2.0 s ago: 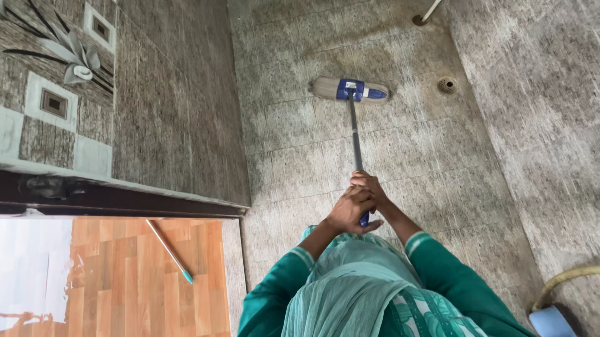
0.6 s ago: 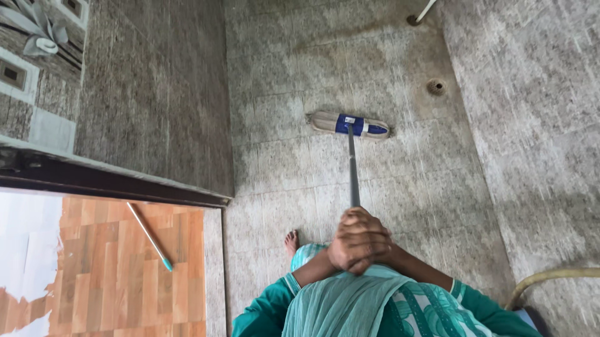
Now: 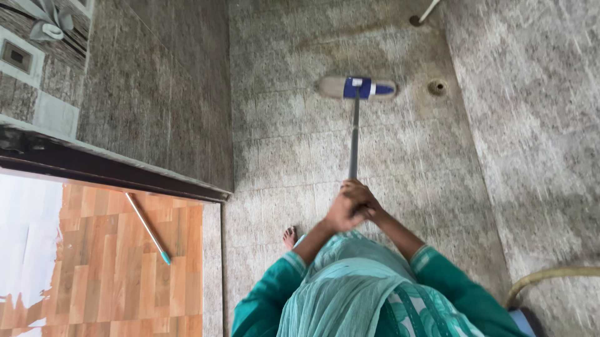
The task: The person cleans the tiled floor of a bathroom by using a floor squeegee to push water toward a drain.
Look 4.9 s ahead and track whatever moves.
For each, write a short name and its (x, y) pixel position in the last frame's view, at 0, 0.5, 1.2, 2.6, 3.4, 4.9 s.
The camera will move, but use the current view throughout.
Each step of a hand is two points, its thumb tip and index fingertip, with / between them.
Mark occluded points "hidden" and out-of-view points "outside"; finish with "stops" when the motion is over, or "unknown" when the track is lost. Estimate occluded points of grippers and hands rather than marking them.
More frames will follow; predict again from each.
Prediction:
blue flat mop with grey handle: (355, 129) (360, 156) (355, 146) (358, 41) (398, 44) (432, 86)
left hand: (372, 214)/(375, 202) (400, 250)/(414, 228) (392, 227)/(389, 212) (372, 105)/(371, 102) (437, 109)/(438, 104) (441, 123)/(446, 129)
right hand: (352, 203)/(339, 192) (363, 229)/(352, 219) (358, 226)/(351, 219) (350, 114)/(346, 113) (403, 121)/(403, 114) (507, 144)/(512, 139)

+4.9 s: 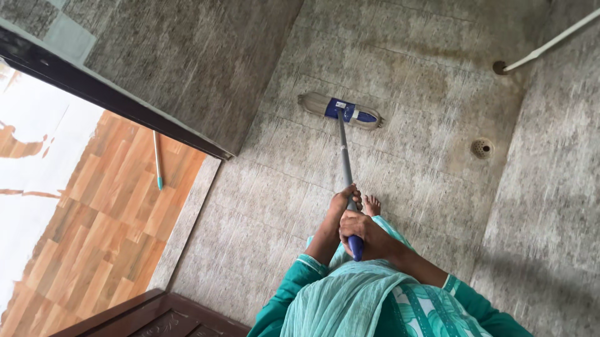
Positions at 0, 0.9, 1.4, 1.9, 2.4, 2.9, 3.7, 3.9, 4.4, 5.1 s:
blue flat mop with grey handle: (344, 149) (369, 98) (369, 69) (375, 95) (371, 99) (383, 129) (378, 133) (365, 107) (395, 111) (378, 104)
left hand: (354, 185)/(354, 193) (387, 137)/(388, 147) (375, 102)/(374, 113) (395, 129)/(395, 140) (384, 134)/(385, 142) (394, 159)/(395, 170) (408, 159)/(411, 166) (391, 130)/(393, 138) (420, 130)/(424, 139) (373, 128)/(379, 132)
right hand: (345, 246)/(348, 244) (398, 175)/(408, 169) (390, 140)/(398, 133) (421, 173)/(429, 166) (407, 187)/(408, 182) (428, 225)/(428, 217) (447, 207)/(458, 205) (427, 177)/(432, 172) (480, 166)/(491, 160) (426, 161)/(432, 151)

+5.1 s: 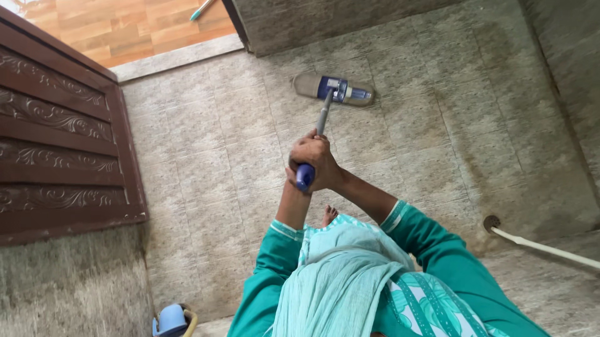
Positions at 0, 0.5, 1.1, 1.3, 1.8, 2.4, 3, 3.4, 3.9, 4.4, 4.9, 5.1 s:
blue flat mop with grey handle: (324, 111) (327, 130) (328, 155) (333, 157) (331, 105) (337, 112) (343, 103) (337, 92) (342, 117) (341, 104) (347, 124) (340, 115)
left hand: (318, 136)/(319, 143) (353, 151)/(356, 160) (351, 195)/(354, 203) (354, 199)/(353, 208) (352, 150)/(351, 158) (364, 150)/(367, 159) (368, 143)/(369, 152) (354, 130)/(355, 140) (364, 160)/(364, 169) (362, 138)/(364, 148) (367, 162)/(367, 170) (358, 154)/(360, 163)
right hand: (293, 173)/(303, 170) (342, 191)/(353, 194) (338, 244)/(348, 246) (338, 253)/(347, 256) (334, 186)/(340, 184) (358, 183)/(364, 182) (365, 186)/(377, 187) (345, 177)/(355, 176) (362, 209)/(375, 209) (358, 187)/(370, 188) (367, 209)/(378, 211) (352, 204)/(362, 204)

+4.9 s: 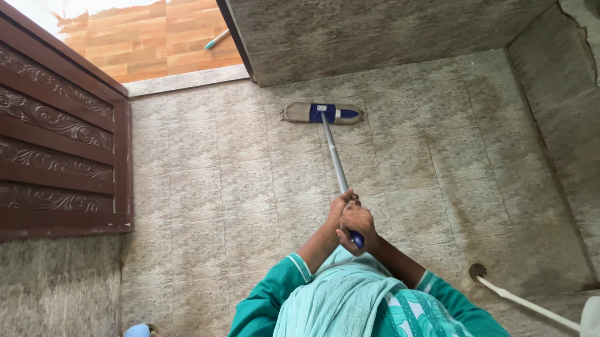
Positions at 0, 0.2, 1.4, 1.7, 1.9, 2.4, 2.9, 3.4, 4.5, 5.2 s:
blue flat mop with grey handle: (333, 149) (328, 140) (298, 178) (299, 198) (297, 209) (296, 194) (295, 213) (325, 137) (336, 134) (339, 154)
left hand: (351, 187)/(351, 195) (343, 179)/(344, 187) (309, 225)/(308, 234) (321, 245)/(317, 255) (319, 253)/(316, 262) (304, 231)/(302, 240) (315, 261)/(313, 270) (330, 170)/(331, 180) (341, 178)/(343, 187) (351, 200)/(351, 208)
right hand: (340, 230)/(350, 233) (328, 224)/(337, 225) (265, 277)/(273, 278) (272, 302)/(281, 310) (268, 314)/(278, 323) (257, 287)/(266, 289) (268, 317)/(278, 326) (300, 201)/(308, 203) (321, 211)/(327, 211) (330, 237)/(337, 239)

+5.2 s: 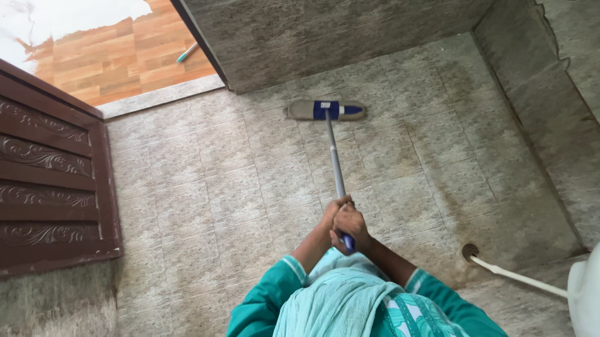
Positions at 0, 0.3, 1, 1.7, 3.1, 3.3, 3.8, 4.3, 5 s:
blue flat mop with grey handle: (333, 149) (334, 135) (337, 137) (338, 141) (313, 153) (315, 152) (322, 138) (320, 148) (318, 148)
left hand: (350, 193)/(351, 201) (346, 176)/(346, 185) (343, 175)/(343, 183) (346, 183)/(346, 191) (329, 201)/(322, 212) (330, 202)/(325, 211) (324, 191)/(322, 198) (331, 196)/(330, 204) (331, 201)/(329, 209)
right hand: (334, 231)/(341, 232) (328, 217)/(336, 217) (326, 214)/(333, 214) (323, 212)/(331, 215) (287, 242)/(294, 243) (290, 235)/(297, 238) (287, 231)/(295, 229) (303, 226)/(306, 237) (298, 227)/(302, 236)

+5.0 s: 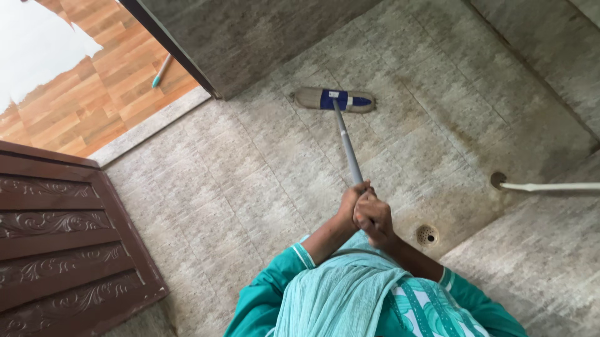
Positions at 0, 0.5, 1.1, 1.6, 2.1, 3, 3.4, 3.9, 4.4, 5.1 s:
blue flat mop with grey handle: (344, 134) (347, 98) (360, 63) (364, 61) (370, 71) (374, 136) (374, 112) (388, 122) (404, 86) (382, 126)
left hand: (368, 182)/(368, 190) (369, 150)/(368, 159) (379, 111)/(378, 118) (384, 109)/(383, 118) (388, 118)/(390, 125) (404, 175)/(405, 183) (401, 154)/(403, 162) (418, 162)/(423, 169) (405, 143)/(392, 130) (402, 144)/(404, 143)
right hand: (360, 216)/(365, 224) (356, 175)/(361, 177) (377, 129)/(378, 126) (383, 135)/(387, 134) (391, 137)/(399, 140) (421, 219)/(427, 226) (416, 189)/(420, 194) (450, 194)/(451, 197) (438, 157)/(446, 156) (480, 212)/(494, 197)

